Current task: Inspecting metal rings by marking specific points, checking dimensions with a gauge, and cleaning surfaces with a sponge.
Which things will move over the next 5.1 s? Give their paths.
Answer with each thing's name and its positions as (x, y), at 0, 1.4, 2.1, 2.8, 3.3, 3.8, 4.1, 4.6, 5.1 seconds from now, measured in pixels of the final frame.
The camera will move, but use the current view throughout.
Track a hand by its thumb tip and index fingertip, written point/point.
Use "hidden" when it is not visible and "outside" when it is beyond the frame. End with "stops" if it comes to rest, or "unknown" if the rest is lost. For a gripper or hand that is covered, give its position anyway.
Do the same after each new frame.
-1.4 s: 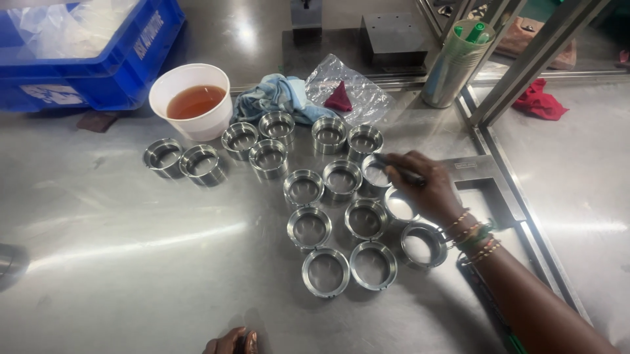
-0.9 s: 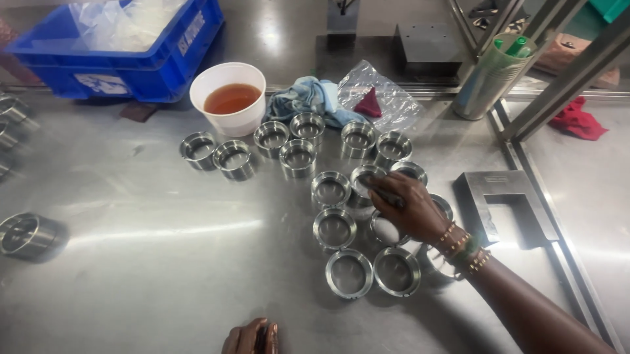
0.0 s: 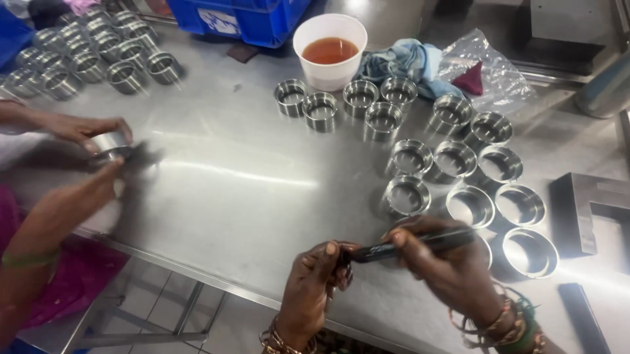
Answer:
black marker pen: (413, 245) (259, 251) stops
yellow sponge: hidden (96, 170) (193, 149) (423, 174) (390, 128) (348, 49) (324, 52) (369, 37) (386, 73)
steel ring: (291, 97) (291, 97) (291, 97) (291, 97) (291, 97) (291, 97) (291, 97) (294, 105) (311, 173)
left hand: (330, 246)/(357, 254) (170, 211)/(160, 212) (171, 217)/(164, 214) (184, 217)/(173, 217) (185, 226)/(176, 230) (165, 224)/(185, 206) (155, 186)/(168, 174) (285, 121)/(285, 83) (305, 197)/(313, 169)
right hand: (404, 237)/(394, 240) (218, 137)/(228, 139) (192, 138)/(198, 144) (416, 180)/(416, 163) (398, 113)/(394, 106) (355, 46)/(356, 39) (326, 57)/(326, 49) (381, 21)/(376, 24) (330, 170)/(318, 161)

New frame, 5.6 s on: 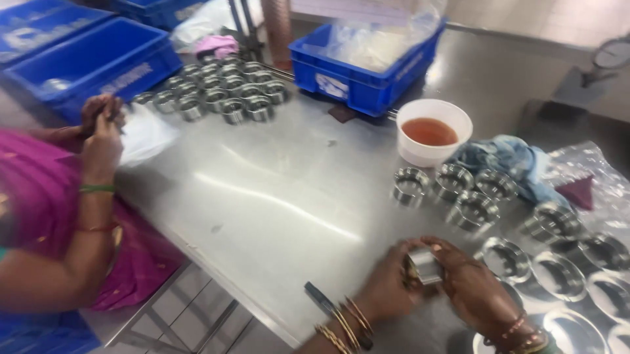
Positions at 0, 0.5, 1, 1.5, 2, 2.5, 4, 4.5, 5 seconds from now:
yellow sponge: (519, 216) (535, 261) (413, 258) (558, 272) (556, 263) hidden (414, 275) (605, 279) (599, 280)
steel ring: (423, 265) (303, 162) stops
steel ring: (411, 185) (418, 190) (426, 256) (385, 222) (348, 192) stops
steel ring: (474, 211) (474, 211) (474, 211) (474, 211) (478, 216) (446, 280) (371, 196) stops
steel ring: (454, 180) (454, 180) (454, 180) (454, 180) (454, 180) (454, 180) (424, 273) (307, 223) (307, 223)
steel ring: (505, 261) (505, 261) (505, 261) (505, 261) (505, 261) (505, 261) (505, 261) (510, 268) (481, 280)
left hand: (439, 293)/(422, 246) (419, 207)/(407, 169) (432, 273)/(416, 242) (384, 244)/(378, 212) (496, 232)/(460, 180) (436, 257)/(416, 241) (454, 296)/(427, 247) (520, 295)/(486, 231) (478, 307)/(482, 249)
right hand: (441, 248)/(417, 246) (551, 254)/(528, 244) (443, 240)/(420, 237) (587, 270)/(559, 260) (574, 256)/(558, 248) (462, 251)/(439, 245) (449, 251)/(427, 245) (625, 272)/(600, 259) (502, 254)/(471, 247)

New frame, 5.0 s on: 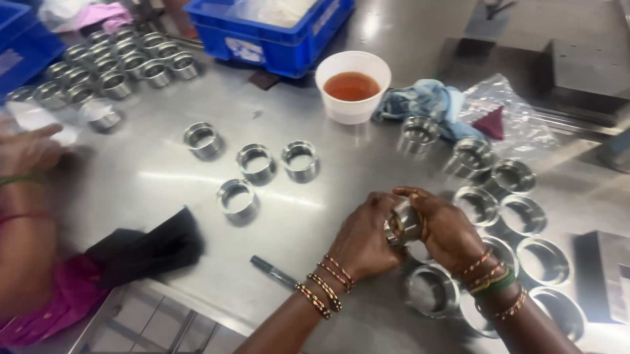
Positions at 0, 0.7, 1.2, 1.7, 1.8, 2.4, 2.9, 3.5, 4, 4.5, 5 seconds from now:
yellow sponge: (499, 199) (493, 201) (458, 218) (427, 233) (449, 221) (483, 222) (478, 263) (524, 264) (567, 264) (496, 255) (436, 247)
steel ring: (255, 163) (255, 163) (255, 163) (255, 163) (255, 163) (202, 155) (214, 152) stops
steel ring: (299, 160) (299, 160) (299, 160) (299, 160) (299, 160) (229, 132) (227, 126) stops
steel ring: (404, 222) (277, 203) (277, 203) (277, 203) (277, 203) (217, 173) (238, 174) stops
steel ring: (431, 238) (431, 238) (432, 238) (399, 223) (368, 210) (260, 157) (265, 153) stops
steel ring: (431, 290) (431, 290) (431, 290) (431, 290) (431, 290) (431, 290) (431, 282) (403, 273) (277, 184) stops
steel ring: (476, 206) (476, 206) (476, 206) (476, 206) (476, 206) (476, 206) (476, 206) (476, 206) (476, 206) (466, 248) (412, 238)
left hand: (403, 247)/(400, 193) (406, 228)/(375, 192) (428, 268)/(438, 223) (415, 241)/(393, 199) (383, 229)/(366, 185) (279, 170)/(262, 137) (441, 316)/(430, 251) (423, 301)/(405, 245) (449, 212)/(430, 183) (430, 266)/(479, 238) (435, 260)/(413, 219)
right hand: (420, 194)/(395, 193) (511, 185)/(492, 178) (444, 221)/(421, 213) (430, 216)/(416, 208) (467, 210)/(454, 196) (498, 218)/(488, 200) (491, 261)/(479, 240) (418, 250)/(396, 240) (598, 257)/(569, 240) (487, 241)/(465, 224) (448, 235)/(429, 221)

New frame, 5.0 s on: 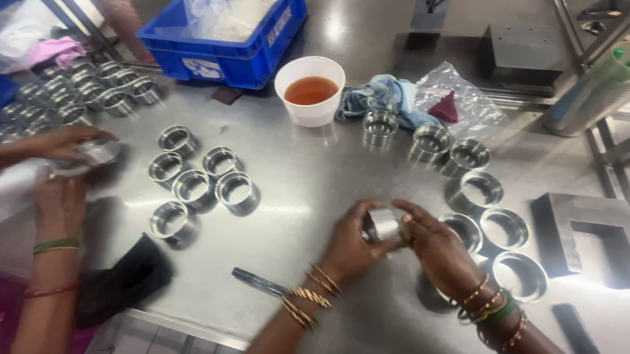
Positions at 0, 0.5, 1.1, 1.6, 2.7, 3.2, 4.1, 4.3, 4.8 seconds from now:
yellow sponge: (405, 230) (529, 218) (485, 232) (452, 243) hidden (598, 266) (427, 261) (488, 238) (501, 235)
steel ring: (381, 225) (263, 155) (263, 155) (263, 155) (263, 155) (263, 155) (263, 155) (263, 155) (235, 150)
steel ring: (460, 234) (462, 233) (392, 246) (338, 242) (251, 228) stops
steel ring: (456, 282) (456, 282) (456, 282) (456, 282) (415, 260) (287, 199) (287, 199) (287, 199) (231, 182)
steel ring: (518, 276) (518, 276) (518, 276) (518, 276) (518, 276) (519, 285) (442, 260) (395, 220) (270, 166)
left hand: (402, 243)/(380, 206) (440, 257)/(463, 207) (408, 271)/(374, 230) (340, 267)/(335, 216) (440, 287)/(412, 236) (530, 324)/(482, 248) (463, 284)/(430, 228) (405, 240)/(387, 198) (286, 180)/(262, 148)
right hand: (413, 217)/(397, 206) (535, 222)/(527, 206) (405, 224)/(386, 217) (467, 236)/(450, 213) (434, 241)/(413, 230) outside/(606, 237) (460, 239)/(437, 227) (509, 237)/(497, 218) (520, 230)/(513, 208)

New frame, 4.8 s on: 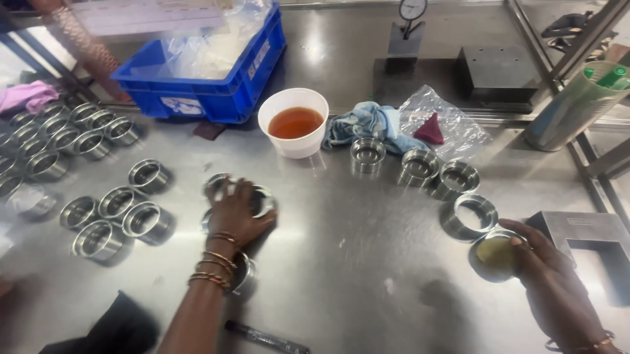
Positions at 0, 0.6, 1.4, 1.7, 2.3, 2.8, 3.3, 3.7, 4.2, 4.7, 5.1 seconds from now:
yellow sponge: (496, 255) (453, 233) (446, 256) (443, 265) (489, 260) (458, 277) (427, 295) (622, 284) (481, 290) (414, 288) (478, 275)
steel ring: (219, 189) (166, 195) stops
steel ring: (217, 222) (185, 227) stops
steel ring: (257, 202) (213, 200) stops
steel ring: (367, 155) (373, 160) (397, 281) (330, 242) (249, 218) stops
steel ring: (419, 167) (419, 167) (419, 167) (419, 167) (411, 176) (383, 301) (374, 292) (267, 255) stops
steel ring: (502, 244) (502, 244) (502, 244) (502, 244) (502, 244) (502, 244) (502, 244) (480, 266) (449, 298) (414, 318) (345, 237)
left hand: (274, 214)/(248, 183) (391, 168)/(354, 148) (419, 299)/(395, 252) (338, 256)/(324, 217) (404, 212)/(421, 176) (384, 310)/(382, 268) (386, 320)/(370, 268) (494, 277)/(526, 248) (440, 325)/(414, 259) (427, 325)/(404, 279) (355, 249)/(335, 213)
right hand: (514, 249)/(504, 225) (458, 229)/(448, 217) (408, 252)/(385, 249) (457, 257)/(441, 235) (493, 258)/(480, 237) (391, 271)/(368, 269) (440, 287)/(420, 267) outside/(609, 263) (494, 280)/(476, 264) (414, 269)/(384, 273) (490, 262)/(471, 242)

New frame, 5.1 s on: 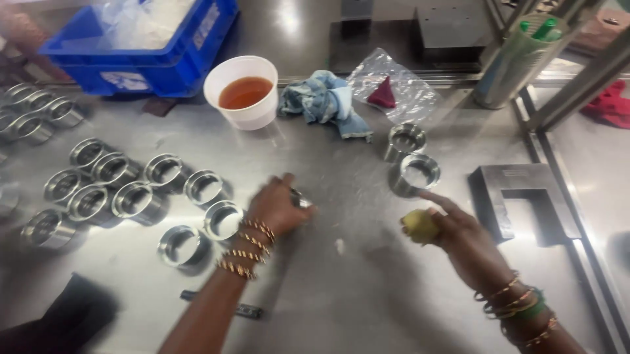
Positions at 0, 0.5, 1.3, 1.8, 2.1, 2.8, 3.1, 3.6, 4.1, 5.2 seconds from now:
yellow sponge: (420, 226) (476, 213) hidden hidden hidden (464, 206) (403, 209) (401, 217) (399, 226) (394, 111)
steel ring: (296, 201) (238, 184) (238, 184) (238, 184) (238, 184) (238, 184) (238, 184) (238, 184) (238, 184) (135, 156)
steel ring: (418, 173) (424, 179) (371, 240) (375, 235) (374, 243) (254, 214) (254, 214) (254, 214) (254, 214) (130, 193)
steel ring: (407, 141) (407, 141) (407, 141) (407, 141) (407, 141) (409, 137) (408, 206) (371, 243) (368, 223) (193, 171)
left hand: (312, 213)/(292, 181) (443, 191)/(403, 161) (379, 269)/(373, 226) (389, 261)/(373, 209) (391, 262)/(364, 215) (421, 159)/(405, 123) (411, 231)/(413, 182) (385, 265)/(373, 218) (388, 239)/(364, 198) (211, 184)/(186, 151)
right hand: (430, 212)/(415, 197) (474, 208)/(469, 191) (383, 207)/(361, 209) (393, 200)/(367, 204) (385, 210)/(364, 213) (467, 207)/(458, 190) (426, 201)/(410, 191) (379, 203)/(358, 207) (409, 209)/(398, 192) (270, 216)/(264, 190)

